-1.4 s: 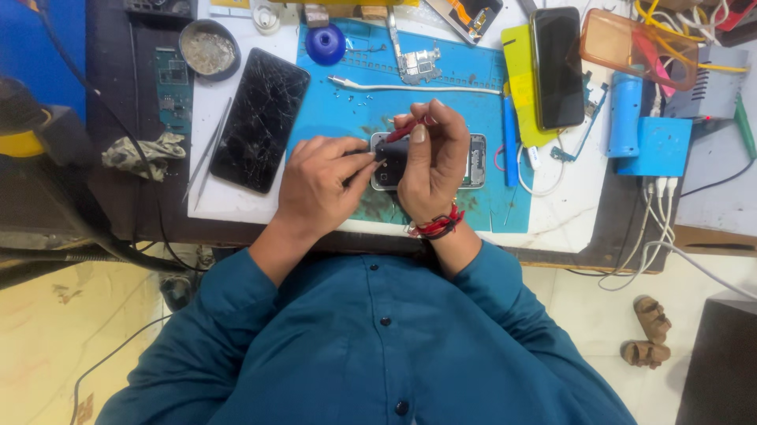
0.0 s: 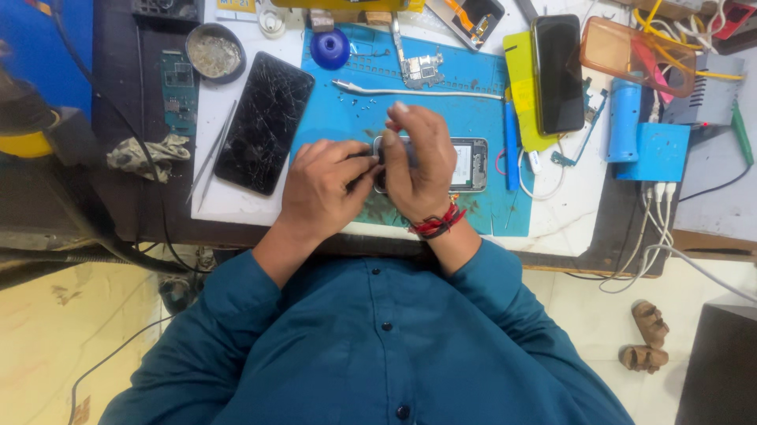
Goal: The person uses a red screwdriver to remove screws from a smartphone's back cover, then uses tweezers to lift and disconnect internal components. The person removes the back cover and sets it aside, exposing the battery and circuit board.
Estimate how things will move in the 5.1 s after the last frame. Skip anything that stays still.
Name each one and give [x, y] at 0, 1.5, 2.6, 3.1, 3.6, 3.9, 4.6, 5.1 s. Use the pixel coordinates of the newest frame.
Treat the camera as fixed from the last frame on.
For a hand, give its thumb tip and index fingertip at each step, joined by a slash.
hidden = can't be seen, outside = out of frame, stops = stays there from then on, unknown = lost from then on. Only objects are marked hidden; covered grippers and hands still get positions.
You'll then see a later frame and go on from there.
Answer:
red screwdriver: hidden [398, 189] hidden hidden hidden hidden [410, 164] [389, 169]
left hand: [374, 173]/[373, 162] [372, 177]/[372, 168] [362, 181]/[365, 135] [384, 213]/[378, 154] [382, 214]/[378, 158] [382, 212]/[377, 157] [365, 202]/[365, 193] [366, 204]/[366, 194]
right hand: [396, 134]/[398, 109] [401, 192]/[410, 181] [387, 201]/[382, 199] [386, 203]/[382, 198] [405, 199]/[395, 193] [394, 200]/[398, 185] [422, 167]/[443, 143] [387, 173]/[394, 166]

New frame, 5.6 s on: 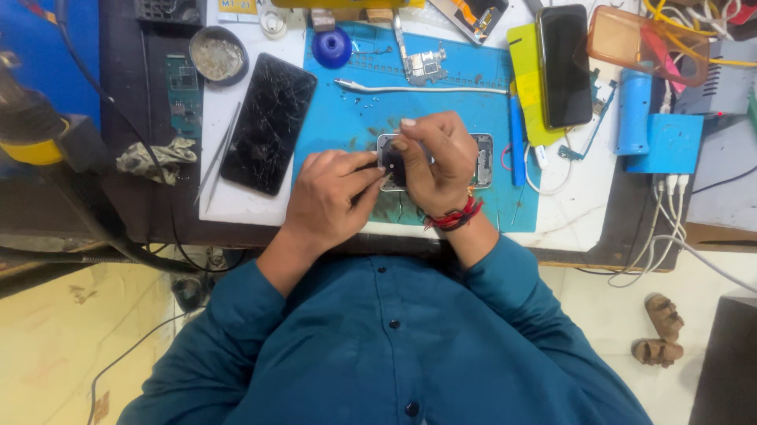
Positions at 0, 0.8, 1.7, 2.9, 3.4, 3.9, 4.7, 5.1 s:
red screwdriver: hidden hidden hidden [416, 124] [480, 136] [508, 180] [470, 97] [470, 97]
left hand: [379, 184]/[381, 172] [378, 181]/[369, 113] [393, 194]/[368, 102] [397, 195]/[376, 103] [381, 159]/[381, 152] [368, 130]/[359, 83] [403, 194]/[386, 120] [402, 195]/[385, 122]
right hand: [398, 133]/[404, 118] [390, 141]/[392, 125] [399, 129]/[395, 104] [429, 123]/[451, 84] [496, 142]/[531, 120] [518, 184]/[554, 156] [448, 197]/[446, 186] [545, 153]/[552, 141]

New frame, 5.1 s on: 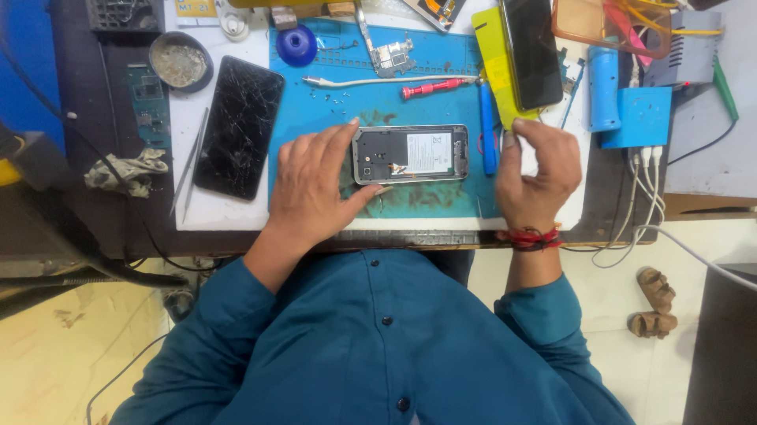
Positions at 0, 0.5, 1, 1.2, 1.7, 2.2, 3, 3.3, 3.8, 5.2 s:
metal tweezers: [190, 163] [190, 163] [190, 163] [190, 163] [163, 178] [457, 221] [441, 215] [441, 213] [441, 213] [436, 216]
left hand: [380, 192]/[353, 122] [380, 193]/[355, 125] [367, 189]/[348, 131] [221, 177]/[199, 151] [161, 217]/[155, 207] [401, 233]/[397, 205] [392, 200]/[390, 179] stops
right hand: [514, 136]/[518, 124] [477, 142]/[480, 132] [485, 156]/[488, 149] [483, 161]/[485, 154] [485, 165]/[487, 160] [438, 215]/[440, 200] [416, 199]/[425, 189] [416, 198]/[424, 188] [414, 196]/[422, 187] [412, 200]/[417, 187]

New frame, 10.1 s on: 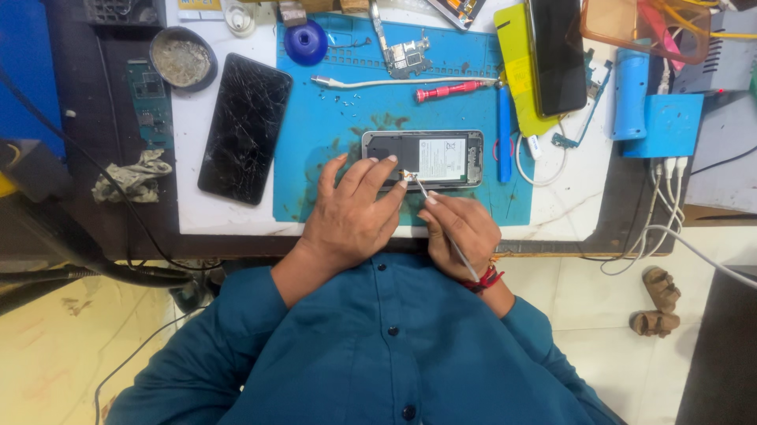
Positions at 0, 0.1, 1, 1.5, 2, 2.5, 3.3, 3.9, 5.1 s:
metal tweezers: [447, 230] [450, 226] [454, 222] [462, 221] [430, 184] [437, 185] [499, 220] [495, 181] [531, 148]
smartphone with exposed battery: [422, 158] [422, 158] [422, 158] [422, 158] [422, 158] [422, 158] [422, 158] [421, 160] [432, 127]
left hand: [398, 209]/[401, 186] [399, 208]/[402, 184] [400, 206]/[407, 177] [398, 208]/[404, 180] [397, 208]/[405, 180] [396, 208]/[403, 179] [397, 211]/[405, 180] [387, 198]/[375, 118] [303, 174]/[349, 178]
right hand: [421, 210]/[429, 201] [424, 207]/[434, 198] [427, 204]/[436, 192] [439, 200]/[448, 190] [424, 183]/[438, 154] [421, 182]/[450, 156] [497, 203]/[505, 194] [488, 188]/[498, 177] [446, 160]/[451, 143]

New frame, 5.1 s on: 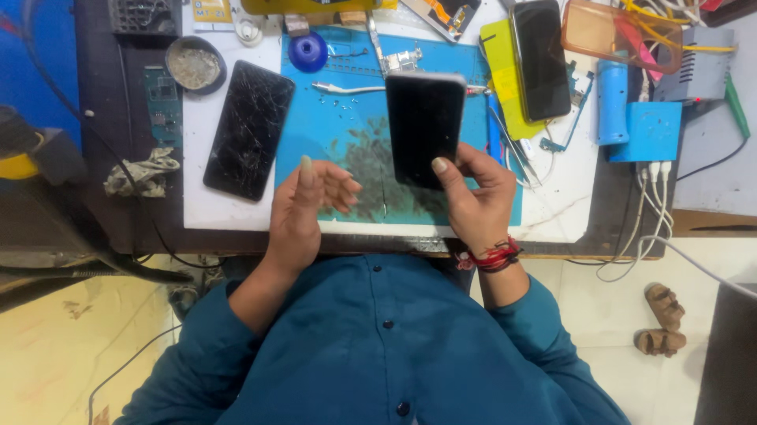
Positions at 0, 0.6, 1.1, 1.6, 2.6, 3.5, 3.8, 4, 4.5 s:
smartphone with exposed battery: [425, 130] [382, 196] [404, 216] [404, 221] [422, 209] [400, 183] [411, 183] [400, 181] [382, 173]
left hand: [303, 169]/[347, 177] [392, 196]/[411, 177] [380, 210]/[422, 185] [366, 216]/[417, 192] [389, 207]/[432, 184] [419, 190]/[422, 183] [405, 194]/[405, 178] [376, 184]/[383, 165] [372, 181]/[380, 161]
right hand: [438, 159]/[442, 144] [444, 186]/[466, 160] [425, 214]/[459, 199] [426, 218]/[451, 208] [433, 222]/[448, 217] [446, 199]/[448, 190] [445, 188]/[448, 184] [430, 186]/[442, 181] [401, 183]/[392, 167]

